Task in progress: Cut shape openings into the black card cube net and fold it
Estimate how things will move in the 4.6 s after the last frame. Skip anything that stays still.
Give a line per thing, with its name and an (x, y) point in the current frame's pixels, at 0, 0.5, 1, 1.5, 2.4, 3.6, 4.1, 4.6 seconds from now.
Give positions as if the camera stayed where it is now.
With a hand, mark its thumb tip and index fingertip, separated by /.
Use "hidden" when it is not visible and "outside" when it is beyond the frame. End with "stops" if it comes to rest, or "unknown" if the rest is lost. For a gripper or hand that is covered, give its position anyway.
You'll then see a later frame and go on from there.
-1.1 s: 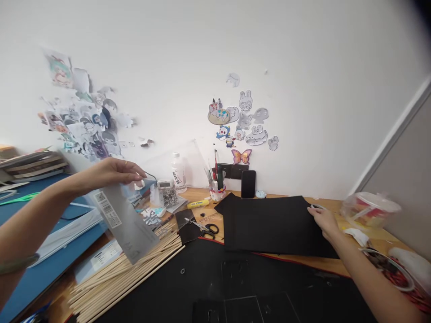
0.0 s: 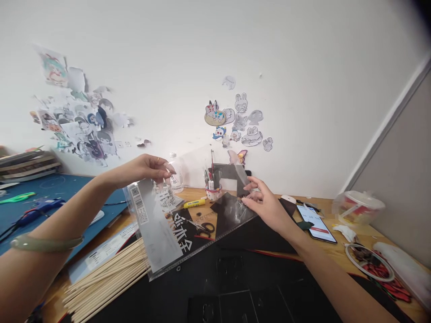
stack of black card sheets: (259, 230) (259, 230) (259, 230) (259, 230) (269, 225) hidden hidden (327, 239)
clear plastic sleeve: (187, 211) (200, 230) (207, 233) (206, 239) (192, 237) (189, 232) (187, 236) (181, 234)
left hand: (171, 176)/(174, 176) (186, 184)/(188, 183) (256, 248)/(252, 232) (234, 255)/(242, 251) (233, 275)/(220, 237) (215, 257)/(221, 238) (214, 257)/(217, 234) (255, 222)/(249, 198)
right hand: (245, 197)/(247, 178) (259, 200)/(254, 197) (251, 244)/(248, 241) (250, 262)/(242, 263) (284, 211)/(283, 211) unknown

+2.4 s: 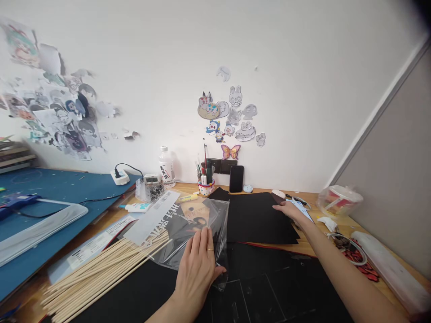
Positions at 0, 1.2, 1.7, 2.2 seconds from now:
stack of black card sheets: (259, 218) hidden hidden (312, 229)
clear plastic sleeve: (183, 231) (180, 227) (178, 231) (171, 229)
left hand: (223, 266)/(211, 230) (206, 249)/(212, 231) (206, 250)/(209, 227) (246, 215)/(241, 191)

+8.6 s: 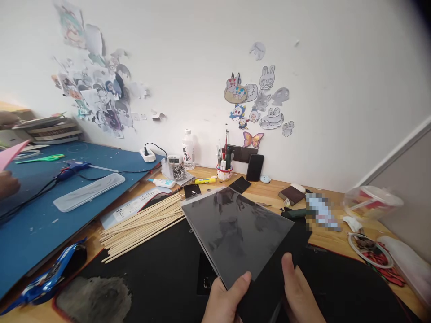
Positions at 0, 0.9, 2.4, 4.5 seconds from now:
stack of black card sheets: (251, 249) (272, 170) (270, 150) (308, 170)
clear plastic sleeve: (236, 233) (272, 170) (270, 150) (308, 170)
bundle of wooden sticks: (145, 226) (145, 226) (145, 226) (157, 216)
left hand: (250, 268)/(249, 263) (290, 253)/(300, 266) (253, 125)/(254, 120) (171, 263)/(184, 236)
right hand: (281, 251)/(273, 238) (273, 123)/(278, 127) (298, 131)/(301, 132) unknown

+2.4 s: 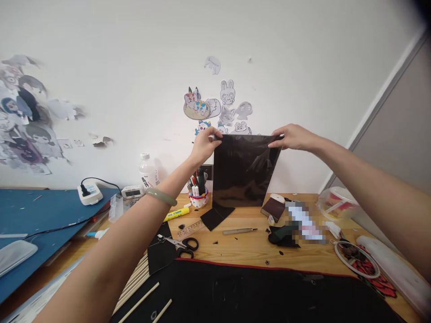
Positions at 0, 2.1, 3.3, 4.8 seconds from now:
stack of black card sheets: (244, 170) (285, 185) stops
clear plastic sleeve: (244, 170) (285, 185) stops
bundle of wooden sticks: (137, 278) outside outside (105, 262)
left hand: (220, 143)/(220, 138) outside (111, 298)/(106, 283) (136, 268)/(134, 261)

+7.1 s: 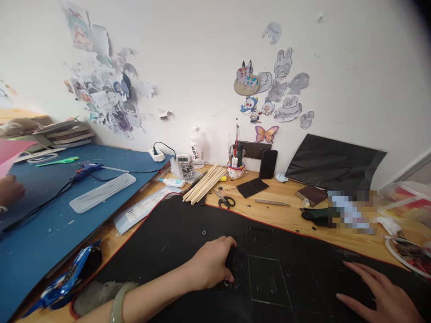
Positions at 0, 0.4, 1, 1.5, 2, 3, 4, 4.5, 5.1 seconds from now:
black card cube net with cutouts: (268, 280) (262, 211) (271, 215) (263, 227) (261, 215) (288, 187) (285, 195) (287, 196) (286, 203)
left hand: (232, 285)/(239, 250) (237, 221)/(234, 212) (248, 203)/(252, 207) (252, 221)/(251, 213) (256, 225)/(254, 204) (289, 184)/(277, 168) (286, 189)/(284, 160) (289, 189)/(288, 160) (291, 190)/(288, 158)

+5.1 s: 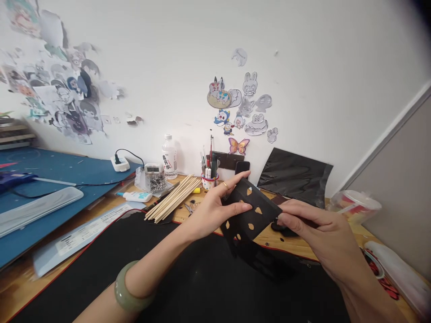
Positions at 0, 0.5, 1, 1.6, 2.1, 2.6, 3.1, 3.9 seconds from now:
black card cube net with cutouts: (251, 218) (238, 214) (261, 219) (268, 218) (266, 217) (264, 213) (262, 216) (270, 212)
left hand: (251, 206)/(249, 172) (235, 182)/(227, 163) (264, 223)/(258, 181) (273, 243)/(263, 181) (271, 244)/(267, 190) (266, 240)/(262, 185) (268, 241)/(262, 186) (280, 265)/(254, 176)
right hand: (280, 215)/(275, 216) (265, 224)/(260, 214) (276, 224)/(267, 213) (283, 212)/(275, 191) (295, 207)/(276, 190) (286, 216)/(275, 208) (280, 217)/(273, 214) (290, 205)/(289, 209)

